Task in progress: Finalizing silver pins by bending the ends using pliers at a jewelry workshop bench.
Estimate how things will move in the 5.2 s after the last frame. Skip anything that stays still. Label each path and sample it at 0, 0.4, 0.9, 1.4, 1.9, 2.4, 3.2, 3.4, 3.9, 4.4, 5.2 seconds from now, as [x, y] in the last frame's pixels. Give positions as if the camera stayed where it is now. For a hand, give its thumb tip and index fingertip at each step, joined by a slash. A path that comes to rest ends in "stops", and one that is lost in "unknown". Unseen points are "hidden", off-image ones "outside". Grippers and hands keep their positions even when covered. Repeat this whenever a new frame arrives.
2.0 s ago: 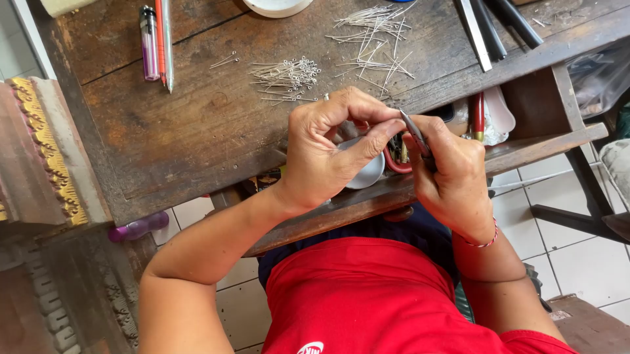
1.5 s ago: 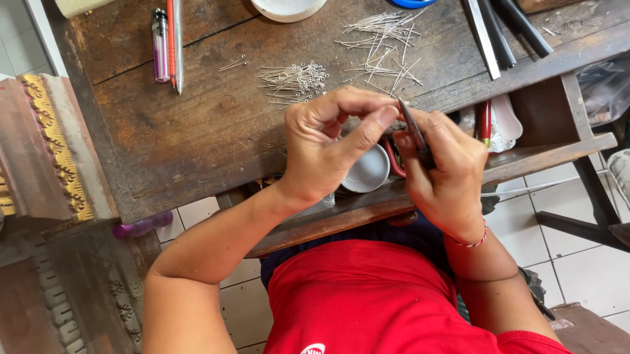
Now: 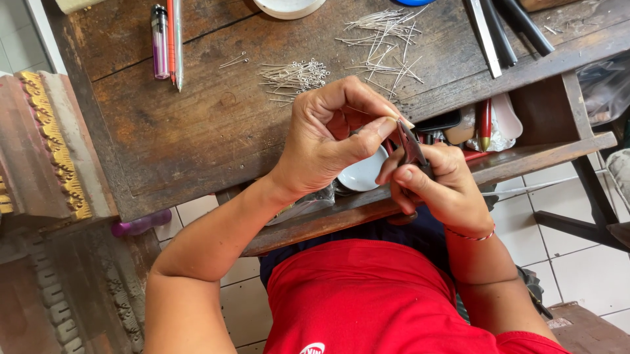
dark metal pliers: [413, 154] [413, 148] [406, 142] [411, 144] [426, 152] [428, 160] [428, 160] [430, 160] [415, 136] [412, 143] [414, 138]
thin silver pin: [372, 115] [376, 120] [362, 117] [364, 114] [373, 125] [375, 135] [381, 128] [382, 131] [372, 110] [361, 116] [364, 111]
left hand: [390, 124]/[385, 122] [389, 122]/[391, 120] [380, 119]/[381, 116] [386, 118]/[383, 114] [391, 135]/[394, 128] [394, 144]/[397, 142] [388, 131]/[397, 132] [392, 135]/[399, 134] [385, 114]/[388, 107] [371, 117]/[376, 123] [375, 108]/[377, 109]
right hand: [397, 170]/[383, 182] [392, 154]/[380, 159] [384, 146]/[379, 129] [387, 156]/[374, 158] [407, 163]/[398, 160] [406, 171]/[387, 158] [408, 170]/[401, 164] [408, 168]/[403, 163] [399, 140]/[396, 156] [403, 146]/[400, 145] [401, 143]/[397, 149]

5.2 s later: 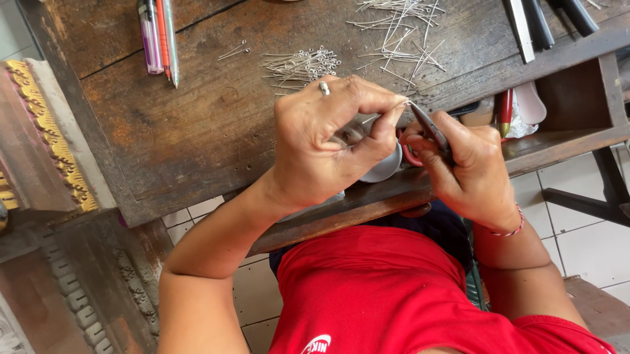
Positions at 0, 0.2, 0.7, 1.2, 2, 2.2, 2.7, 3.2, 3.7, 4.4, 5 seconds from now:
left hand: [396, 108]/[399, 109] [394, 112]/[402, 107] [395, 106]/[402, 101] [402, 114]/[403, 119] [400, 104]/[410, 94] [404, 111]/[411, 100] [407, 114]/[413, 104] [408, 122]/[412, 116] [403, 122]/[405, 114] [389, 111]/[404, 94] [399, 113]/[401, 108]
right hand: [419, 137]/[414, 143] [413, 138]/[414, 150] [408, 135]/[398, 135] [417, 139]/[413, 136] [412, 132]/[398, 110] [417, 135]/[406, 114] [414, 138]/[405, 120] [414, 146]/[410, 143] [404, 138]/[402, 131] [418, 129]/[403, 111] [421, 124]/[410, 113]

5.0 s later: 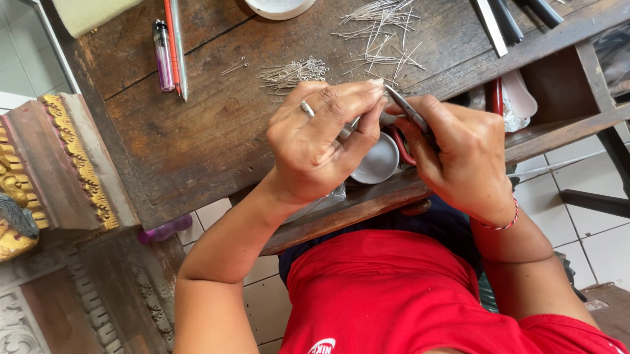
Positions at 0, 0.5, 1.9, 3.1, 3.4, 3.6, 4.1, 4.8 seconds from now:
dark metal pliers: [413, 115] [430, 126] [461, 135] [455, 134] [452, 133] stops
thin silver pin: [367, 108] [380, 116] [348, 97] [347, 71] [350, 75] [351, 78] hidden hidden
left hand: [377, 103]/[377, 98] [392, 120]/[396, 118] [368, 96]/[363, 103] [362, 71]/[360, 63] [365, 74]/[365, 71] [367, 74]/[365, 72] [333, 96]/[334, 95] [264, 80]/[279, 57]
right hand: [405, 117]/[394, 107] [426, 109]/[414, 98] [440, 112]/[430, 116] [434, 113]/[426, 116] [432, 111]/[424, 116] stops

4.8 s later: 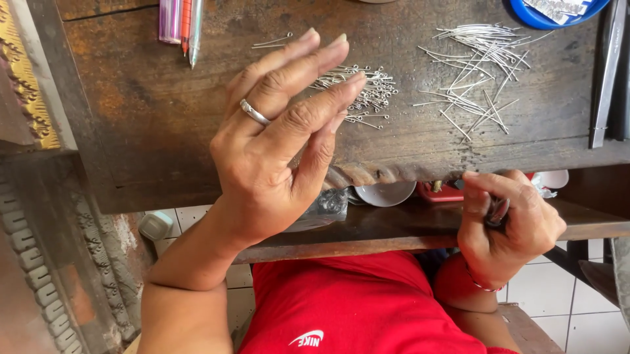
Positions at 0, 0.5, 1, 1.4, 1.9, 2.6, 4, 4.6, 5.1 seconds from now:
dark metal pliers: [497, 211] [497, 209] [493, 208] [489, 205] [489, 206] [493, 204] [517, 225] [507, 205] [473, 207]
thin silver pin: hidden hidden hidden hidden hidden hidden hidden [473, 181] [459, 212]
left hand: [329, 108]/[359, 80] [343, 101]/[365, 76] [347, 103]/[360, 75] [353, 107]/[362, 77] [357, 116]/[365, 93] [362, 120]/[374, 103] [487, 117]/[483, 115] [477, 178]/[473, 149] [464, 206]/[475, 188]
right hand: [482, 176]/[472, 179] [486, 175]/[472, 175] [476, 173]/[472, 178] [471, 177]/[471, 186] [471, 172]/[472, 186] [477, 171]/[473, 176] [505, 195]/[501, 193] [475, 192]/[489, 171] [463, 193]/[474, 163]

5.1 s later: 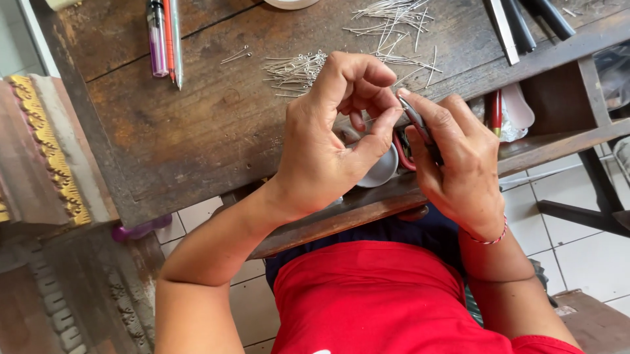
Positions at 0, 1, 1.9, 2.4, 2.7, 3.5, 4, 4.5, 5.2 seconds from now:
dark metal pliers: [421, 131] [463, 148] [475, 138] [456, 131] [452, 134] [436, 138] [467, 135] [448, 133] [429, 162]
thin silver pin: [387, 114] hidden hidden [389, 105] [389, 107] [397, 118] [404, 115] [410, 112] [397, 126]
left hand: [394, 113]/[384, 84] [310, 55]/[326, 47] [384, 91]/[379, 81] [389, 107]/[386, 109] [397, 107]/[390, 104] [415, 119]/[398, 138] [433, 144]/[432, 104] [416, 116]/[421, 106] [420, 133]/[419, 130]
right hand: [411, 123]/[405, 92] [440, 127]/[432, 119] [442, 128]/[442, 119] [433, 131]/[430, 113] [434, 130]/[432, 101] [428, 129]/[421, 114] [444, 130]/[438, 122] [428, 127]/[426, 106] [418, 180]/[390, 187]

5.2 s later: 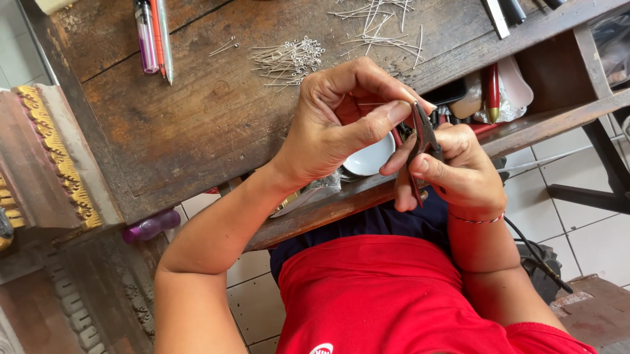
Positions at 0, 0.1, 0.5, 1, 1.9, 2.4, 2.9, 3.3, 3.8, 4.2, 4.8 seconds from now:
dark metal pliers: [424, 143] [423, 142] [417, 133] [428, 125] [435, 144] [422, 137] [423, 122] [419, 121] [440, 131] [433, 132] [435, 121]
thin silver pin: [386, 103] [384, 100] [372, 98] [391, 98] [398, 117] [395, 115] [393, 98] [386, 102] [395, 112] [397, 109] [254, 45]
left hand: [409, 109]/[408, 106] [411, 109]/[412, 109] [397, 96]/[377, 107] [400, 101]/[401, 101] [408, 121]/[408, 121] [406, 115]/[408, 116] [402, 102]/[405, 96] [394, 101]/[397, 99] [406, 121]/[410, 112] [409, 117]/[412, 112] [255, 43]/[258, 46]
right hand: [413, 161]/[387, 170] [414, 160]/[390, 173] [400, 145]/[383, 158] [405, 128]/[395, 132] [409, 150]/[398, 151] [407, 134]/[409, 125] [409, 129]/[399, 117] [410, 128]/[399, 119] [433, 105]/[425, 89] [440, 127]/[415, 95] [433, 116]/[409, 95]

